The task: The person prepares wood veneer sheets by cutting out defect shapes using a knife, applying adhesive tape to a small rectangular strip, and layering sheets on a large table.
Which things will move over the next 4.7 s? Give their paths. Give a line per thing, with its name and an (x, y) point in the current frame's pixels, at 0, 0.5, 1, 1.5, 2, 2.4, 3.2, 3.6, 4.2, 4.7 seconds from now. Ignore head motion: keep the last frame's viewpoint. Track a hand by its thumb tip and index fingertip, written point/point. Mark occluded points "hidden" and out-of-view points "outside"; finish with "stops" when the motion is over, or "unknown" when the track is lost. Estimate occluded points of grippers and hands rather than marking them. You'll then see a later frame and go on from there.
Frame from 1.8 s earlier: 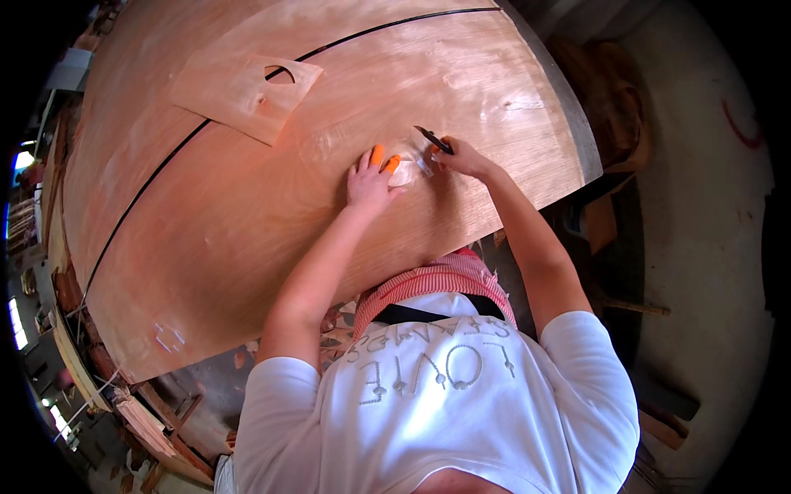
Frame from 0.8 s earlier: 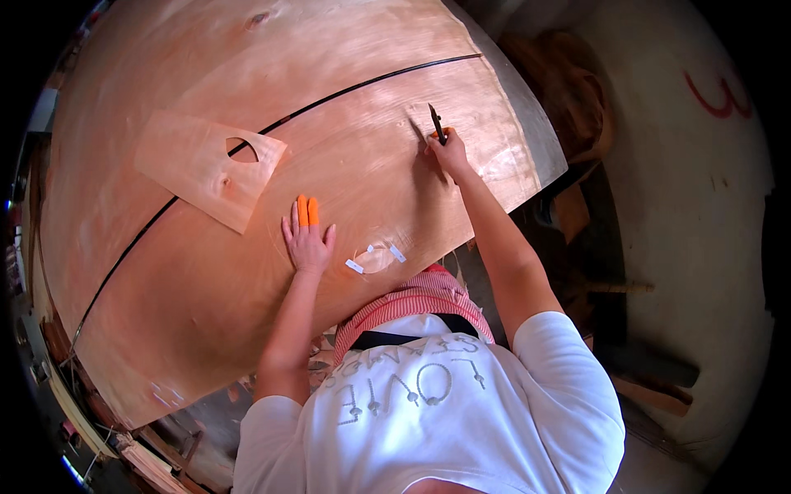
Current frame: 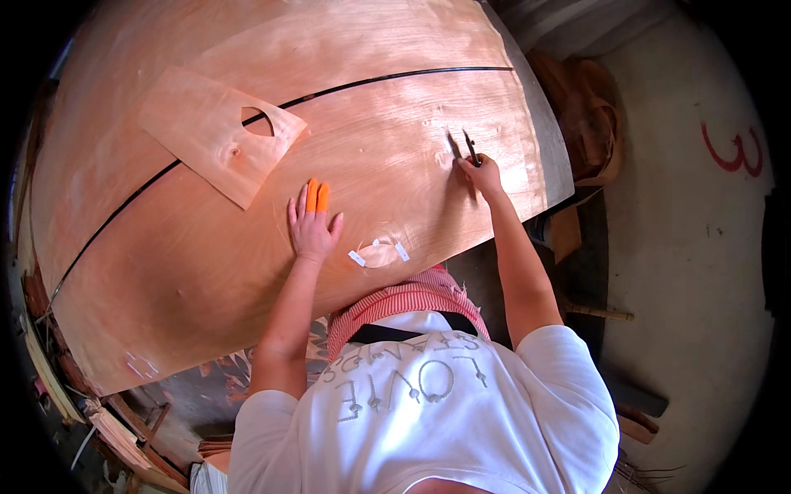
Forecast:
black utility knife: (472, 151) (465, 191) (443, 236) (360, 284) (336, 325) (294, 343) (126, 361) (106, 338) (130, 362) (89, 355)
small veneer strip with leaf-shaped hole: (222, 133) (222, 133) (191, 172) (205, 380) (255, 465) (244, 463) (228, 473) (213, 472) (178, 464) (147, 475)
left hand: (337, 216)/(322, 188) (277, 196)/(244, 181) (210, 232)/(202, 217) (246, 414)/(234, 412) (294, 466)/(287, 468) (267, 465)/(260, 464) (238, 479)/(239, 477) (219, 474)/(222, 474) (184, 463)/(187, 463) (154, 482)/(156, 483)
right hand: (459, 159)/(464, 165) (455, 201)/(451, 206) (435, 247)/(431, 247) (364, 296)/(362, 295) (344, 334)/(343, 333) (297, 350)/(300, 346) (127, 359)/(122, 359) (108, 339)/(99, 333) (131, 364)/(125, 357) (91, 356)/(85, 350)

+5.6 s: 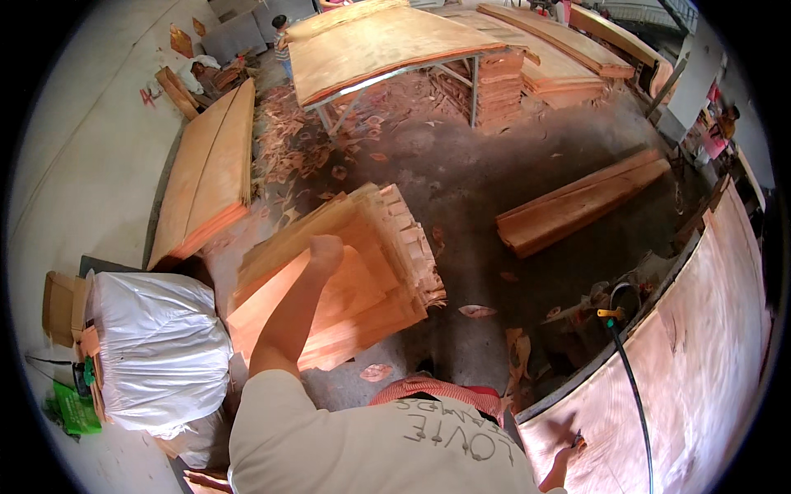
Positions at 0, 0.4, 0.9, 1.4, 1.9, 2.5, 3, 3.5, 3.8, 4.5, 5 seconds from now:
black utility knife: (576, 441) (569, 446) (562, 448) (559, 453) (616, 383) (646, 343) (495, 464) (506, 434) (536, 418) (559, 424) (482, 493)
small veneer strip with leaf-shaped hole: (303, 303) (327, 264) (327, 264) hidden hidden hidden hidden hidden hidden hidden hidden
long black rod with green band: (646, 445) (646, 445) (646, 445) (646, 445) (631, 471) (632, 473) (541, 361) (553, 356) (549, 363) (492, 385) (427, 431)
large patched veneer sheet: (637, 445) (637, 445) (637, 445) (637, 445) (637, 445) (633, 458) outside outside outside outside outside
left hand: (333, 250)/(333, 252) (365, 233)/(361, 233) (515, 280)/(518, 274) (567, 292)/(568, 292) (586, 358)/(581, 355) (563, 343)/(557, 340) (549, 356)/(549, 347) (570, 358)/(566, 349) (570, 363)/(566, 357) (559, 371)/(555, 378) (547, 389)/(543, 387)
right hand: (581, 439)/(584, 438) (572, 446)/(581, 443) (562, 451)/(573, 447) (558, 449)/(560, 455) (614, 383)/(627, 379) (640, 351)/(641, 351) (499, 458)/(495, 453) (508, 428)/(506, 424) (540, 410)/(536, 410) (569, 408)/(562, 411) (492, 490)/(491, 484)

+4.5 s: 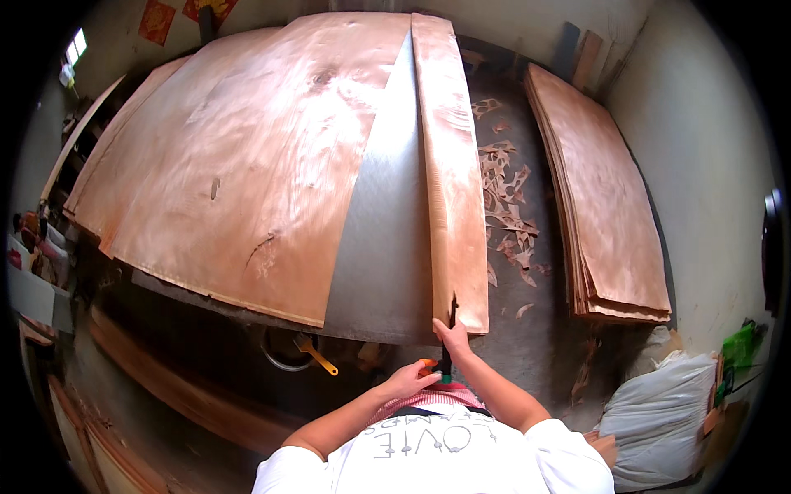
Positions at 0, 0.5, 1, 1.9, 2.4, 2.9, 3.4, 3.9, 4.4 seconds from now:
black utility knife: (452, 314) (563, 315) (645, 319) hidden hidden (684, 294) (679, 292) (673, 297) (665, 301)
long black rod with green band: (446, 363) (532, 355) (618, 353) (673, 335) (679, 341) (679, 317) (678, 314) (673, 317) (666, 318)
large patched veneer sheet: (451, 161) (522, 193) (605, 196) (641, 215) (660, 231) (656, 222) (649, 224) (630, 239) (619, 241)
left hand: (436, 377)/(433, 364) (443, 358)/(437, 356) (521, 325)/(513, 327) (565, 286)/(567, 293) (608, 295)/(607, 296) (626, 285)/(626, 287) (624, 289)/(624, 291) (612, 299)/(611, 300) (603, 302)/(603, 304)
right hand: (435, 321)/(438, 320) (556, 312)/(554, 318) (649, 314)/(649, 321) (679, 308)/(678, 311) (685, 315)/(684, 316) (683, 296)/(683, 296) (678, 295)/(679, 293) (671, 299)/(673, 297) (663, 303)/(665, 301)

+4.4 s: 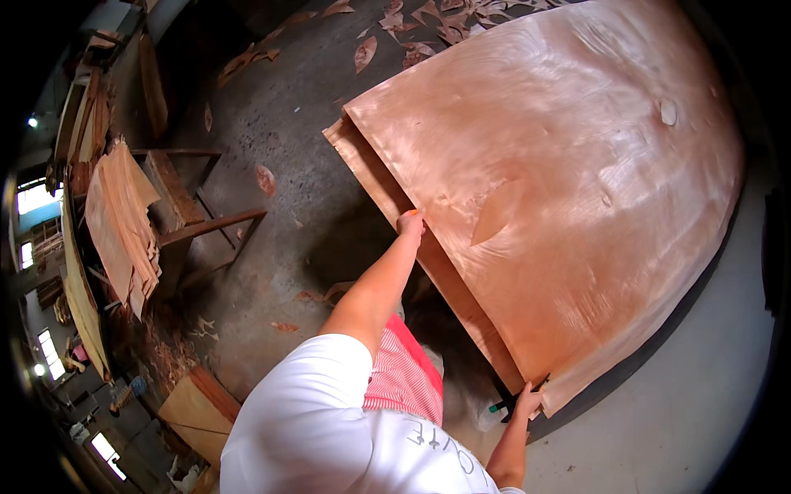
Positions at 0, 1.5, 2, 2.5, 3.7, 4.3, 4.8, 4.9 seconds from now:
black utility knife: (539, 385) (527, 368) (511, 391) hidden hidden hidden hidden hidden
long black rod with green band: (504, 404) (495, 389) (513, 390) (504, 447) (632, 297) (584, 212) (578, 75) (556, 9)
large patched veneer sheet: (575, 179) (548, 227) (575, 241) (620, 253) (625, 155) stops
left hand: (424, 208)/(423, 213) (436, 214)/(441, 225) (443, 206)/(454, 216) (439, 210)/(429, 217) (330, 213)/(324, 202) (297, 233)/(297, 219) (240, 182)/(247, 172) (222, 164)/(228, 156)
right hand: (531, 382)/(541, 386) (521, 369)/(523, 376) (507, 391)/(505, 394) (468, 466)/(466, 469) (421, 392)/(423, 393) (348, 388)/(351, 389) (361, 289)/(362, 296) (349, 248)/(348, 259)

